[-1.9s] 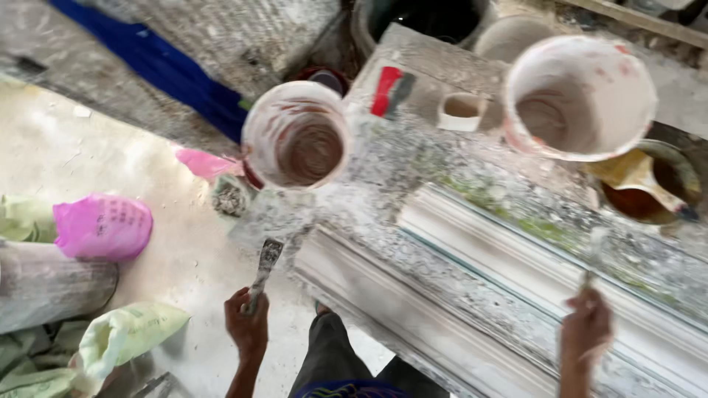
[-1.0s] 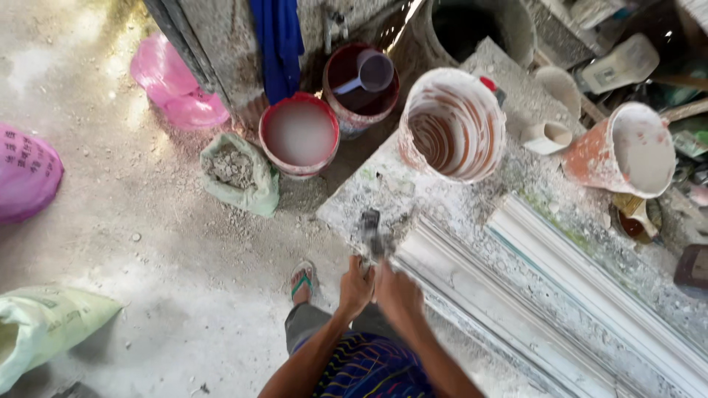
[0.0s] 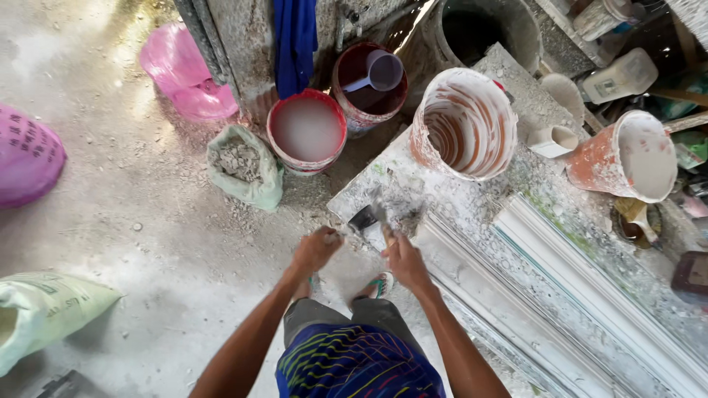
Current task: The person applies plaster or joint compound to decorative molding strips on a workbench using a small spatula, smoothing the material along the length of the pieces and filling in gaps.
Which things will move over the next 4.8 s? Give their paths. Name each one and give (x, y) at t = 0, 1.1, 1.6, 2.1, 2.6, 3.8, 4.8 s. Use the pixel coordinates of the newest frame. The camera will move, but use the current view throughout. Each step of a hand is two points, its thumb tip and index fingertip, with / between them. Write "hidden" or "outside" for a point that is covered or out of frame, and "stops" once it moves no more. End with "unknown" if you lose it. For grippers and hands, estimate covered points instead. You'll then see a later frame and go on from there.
scraper with red-tipped wooden handle: (385, 224) (382, 240) (375, 252) (372, 242) (360, 248) (394, 236) (396, 230)
left hand: (347, 247)/(340, 239) (343, 239)/(332, 234) (350, 257)/(340, 246) (349, 260)/(338, 260) (348, 258)/(341, 273) (351, 255)/(346, 270) (346, 248)/(351, 263)
right hand: (391, 250)/(391, 240) (379, 262)/(379, 269) (369, 274)/(374, 264) (369, 260)/(376, 262) (361, 269)/(371, 273) (395, 254)/(403, 262) (392, 247)/(396, 255)

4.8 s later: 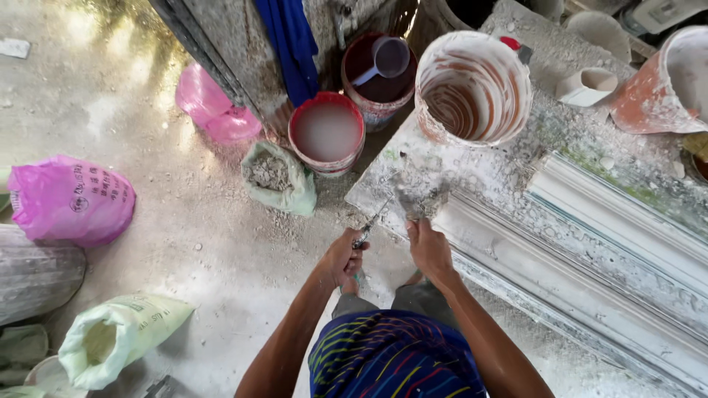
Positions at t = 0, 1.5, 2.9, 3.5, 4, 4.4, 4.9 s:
putty knife with dark blade and yellow-black handle: (370, 224) (393, 232) (330, 254) (302, 250) (294, 257) (299, 230) (306, 237)
scraper with red-tipped wooden handle: (412, 214) (403, 222) (356, 186) (351, 203) (400, 242) (404, 182) (366, 155)
left hand: (362, 239)/(369, 253) (398, 250)/(403, 269) (330, 279)/(343, 292) (309, 273)/(330, 287) (301, 280)/(320, 292) (303, 255)/(317, 269) (312, 264)/(324, 274)
right hand: (409, 232)/(416, 239) (406, 248)/(407, 232) (367, 201)/(372, 211) (374, 215)/(371, 204) (405, 270)/(406, 250) (405, 205)/(411, 192) (379, 169)/(383, 167)

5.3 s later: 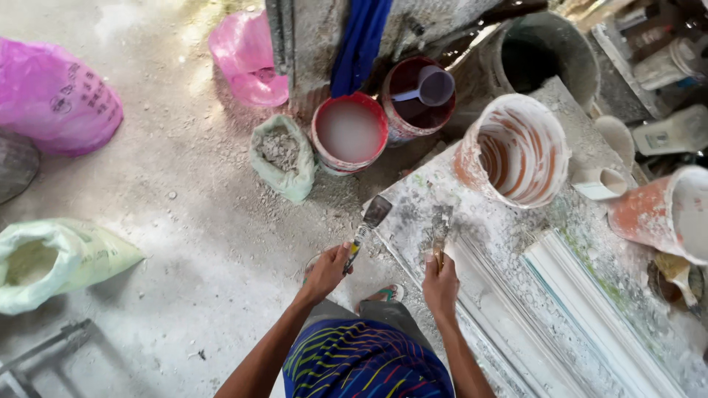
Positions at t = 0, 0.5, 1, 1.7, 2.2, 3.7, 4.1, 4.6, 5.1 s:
putty knife with dark blade and yellow-black handle: (364, 229) (373, 228) (371, 234) (383, 239) (384, 240) (382, 240) (386, 233) (389, 244) (388, 245)
scraper with red-tipped wooden handle: (439, 238) (406, 240) (405, 246) (430, 255) (391, 267) (405, 248) (417, 240) (406, 262) (420, 233)
left hand: (352, 250)/(357, 270) (359, 226)/(348, 249) (358, 233)/(350, 253) (365, 245)/(357, 269) (372, 253)/(375, 260) (368, 250)/(387, 259) (375, 236)/(374, 249) (372, 258)/(379, 266) (365, 261)/(378, 272)
right hand: (426, 263)/(433, 264) (403, 263)/(409, 251) (393, 266)/(403, 257) (419, 280)/(424, 269) (395, 292)/(401, 273) (404, 275)/(412, 261) (413, 259)/(415, 250) (402, 294)/(408, 273) (414, 256)/(421, 241)

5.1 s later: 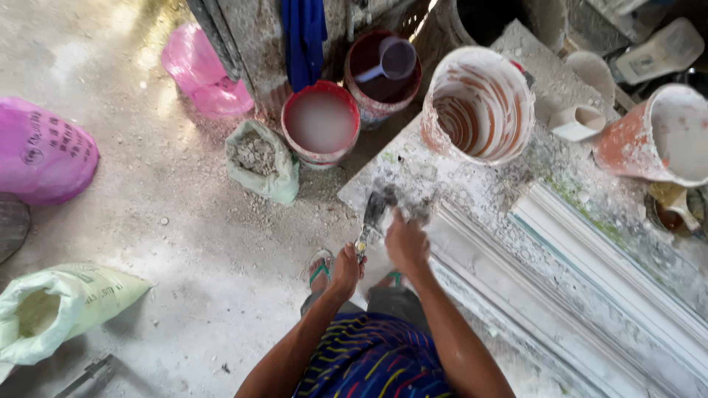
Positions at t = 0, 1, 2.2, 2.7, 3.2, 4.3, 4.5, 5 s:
putty knife with dark blade and yellow-black handle: (367, 227) (290, 205) (375, 222) (458, 223) (503, 276) (531, 347) (474, 292) (476, 295)
scraper with red-tipped wooden handle: (395, 208) (366, 158) (444, 248) (627, 316) (707, 242) (697, 249) stops
left hand: (347, 247)/(363, 255) (278, 242)/(295, 253) (346, 239)/(360, 253) (441, 242)/(431, 254) (505, 311)/(501, 322) outside/(338, 397) (322, 397)/(318, 392) outside
right hand: (393, 233)/(399, 215) (371, 180)/(382, 188) (457, 277)/(447, 273) (630, 336)/(632, 332) outside (542, 373)/(535, 382) (484, 312)/(482, 331) (484, 320)/(476, 323)

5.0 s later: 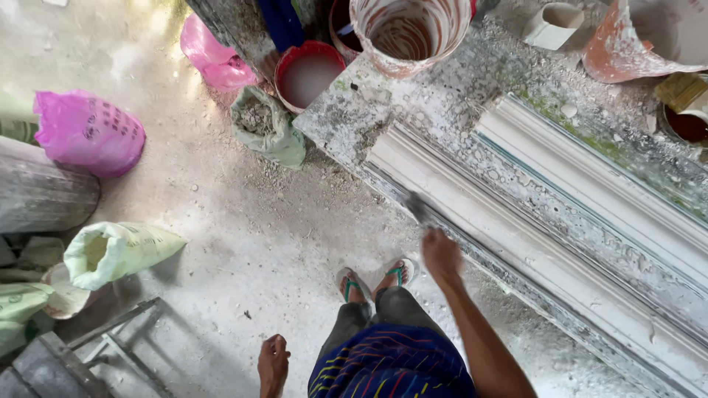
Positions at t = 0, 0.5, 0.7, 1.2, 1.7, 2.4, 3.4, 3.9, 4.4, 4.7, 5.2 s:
putty knife with dark blade and yellow-black handle: (424, 217) (409, 204) (390, 190) (383, 185) (452, 308) (499, 287) (608, 364) outside outside outside outside
left hand: (280, 342)/(282, 343) (302, 289)/(296, 285) (309, 305)/(298, 296) (295, 296)/(279, 286) (377, 190)/(379, 167) (399, 201)/(427, 173) (510, 284)/(542, 249) (539, 294)/(572, 266) (616, 316)/(656, 288) (670, 351)/outside outside
right hand: (429, 239)/(427, 246) (417, 222)/(412, 231) (394, 211)/(391, 225) (387, 205)/(385, 210) (444, 321)/(451, 313) (477, 278)/(472, 282) (594, 366)/(583, 359) outside outside outside outside

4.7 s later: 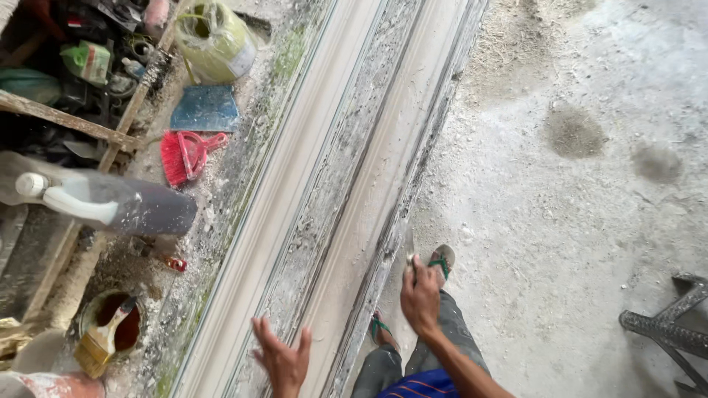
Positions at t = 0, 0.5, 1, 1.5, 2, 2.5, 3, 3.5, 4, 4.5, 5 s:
putty knife with dark blade and yellow-black handle: (412, 252) (416, 195) (427, 163) (450, 87) (456, 94) outside outside outside outside outside outside
left hand: (315, 339)/(266, 323) (374, 290)/(336, 257) (373, 292)/(333, 257) (340, 256)/(333, 246) unknown
right hand: (409, 277)/(411, 266) (418, 211)/(417, 223) (431, 180)/(428, 189) (454, 100)/(448, 109) (454, 116)/(457, 108) outside/(487, 3) outside outside outside outside outside

